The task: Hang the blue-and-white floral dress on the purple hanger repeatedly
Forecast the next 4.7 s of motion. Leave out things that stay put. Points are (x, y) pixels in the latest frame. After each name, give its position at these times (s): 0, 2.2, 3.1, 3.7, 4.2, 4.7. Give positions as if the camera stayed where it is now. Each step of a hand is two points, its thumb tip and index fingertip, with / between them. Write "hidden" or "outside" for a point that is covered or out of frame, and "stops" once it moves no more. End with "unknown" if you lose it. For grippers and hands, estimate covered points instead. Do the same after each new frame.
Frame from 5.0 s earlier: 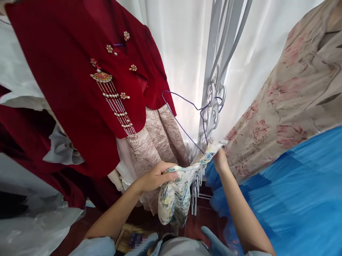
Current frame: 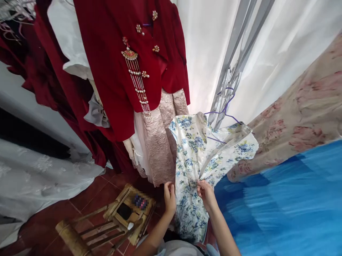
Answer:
blue-and-white floral dress: (199, 167) (206, 150) (209, 150) (212, 153) (208, 154) (202, 155)
left hand: (178, 186)/(177, 184) (215, 123)/(222, 120) (220, 124)/(221, 127) (222, 125)/(222, 128) (221, 124)/(222, 127) (223, 123)/(223, 126)
right hand: (197, 180)/(201, 188) (226, 122)/(228, 117) (222, 126)/(222, 130) (222, 127)/(223, 131) (220, 128)/(223, 133) (221, 127)/(225, 135)

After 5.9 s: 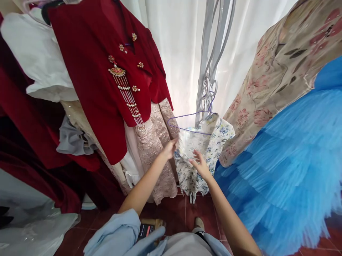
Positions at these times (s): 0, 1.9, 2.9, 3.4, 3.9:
blue-and-white floral dress: (199, 156) (185, 155) (197, 133) (200, 135) (201, 139)
purple wire hanger: (197, 121) (197, 121) (199, 115) (201, 113) (205, 114)
left hand: (181, 139)/(181, 141) (172, 144)/(174, 142) unknown
right hand: (190, 161)/(193, 154) (212, 134)/(215, 128) (218, 125)/(215, 128) (226, 121)/(223, 126) (230, 118)/(226, 122)

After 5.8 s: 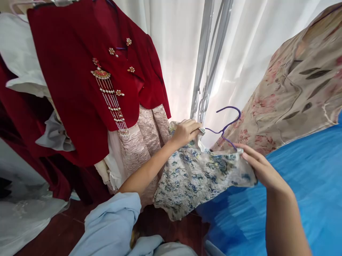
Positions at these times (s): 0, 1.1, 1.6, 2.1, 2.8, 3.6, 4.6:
blue-and-white floral dress: (198, 174) (188, 180) (183, 172) (181, 175) (185, 172) (175, 178) (179, 168)
purple wire hanger: (216, 142) hidden (187, 138) stops
right hand: (239, 155)/(229, 145) (186, 204)/(187, 196) (179, 194)/(180, 196) (174, 203)/(174, 214) (174, 189)/(173, 197) (189, 142)/(188, 150) (171, 182)/(175, 176)

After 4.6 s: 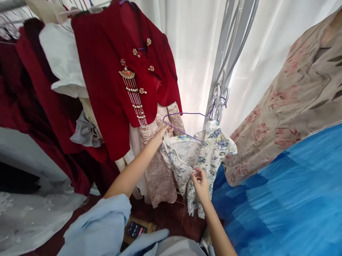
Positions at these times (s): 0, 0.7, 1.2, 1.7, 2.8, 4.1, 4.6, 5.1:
blue-and-white floral dress: (199, 160) (210, 234) (191, 193) (193, 173) (197, 148) (196, 180) (201, 169) (201, 162)
purple wire hanger: (195, 124) (195, 124) (195, 124) (192, 109) (207, 119) hidden hidden (212, 132)
left hand: (175, 119)/(174, 127) (182, 239)/(181, 229) (183, 190)/(178, 190) (189, 172)/(186, 175) (177, 105)/(178, 108) unknown
right hand: (191, 173)/(193, 168) (226, 214)/(232, 220) (233, 156)/(229, 151) (200, 138)/(211, 129) (226, 137)/(227, 145) (235, 205)/(228, 199) (207, 194)/(201, 196) (193, 178)/(195, 181)

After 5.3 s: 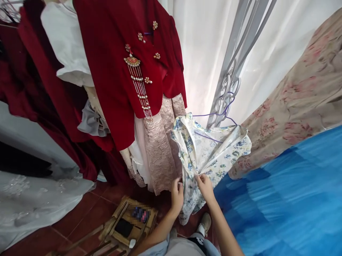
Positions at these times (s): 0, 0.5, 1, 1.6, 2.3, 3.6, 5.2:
blue-and-white floral dress: (202, 164) (211, 159) (209, 155) (207, 158) (195, 156) (217, 199) (212, 151)
purple wire hanger: (218, 126) (218, 126) (218, 126) (218, 126) (218, 126) (218, 126) (224, 121)
left hand: (183, 184)/(185, 181) (201, 190)/(200, 193) (208, 191)/(208, 192) (232, 120)/(228, 126) unknown
right hand: (195, 175)/(198, 182) (205, 168)/(204, 173) (224, 117)/(221, 122) (221, 131)/(220, 137) (202, 159)/(207, 152) (289, 209)/(287, 194) unknown

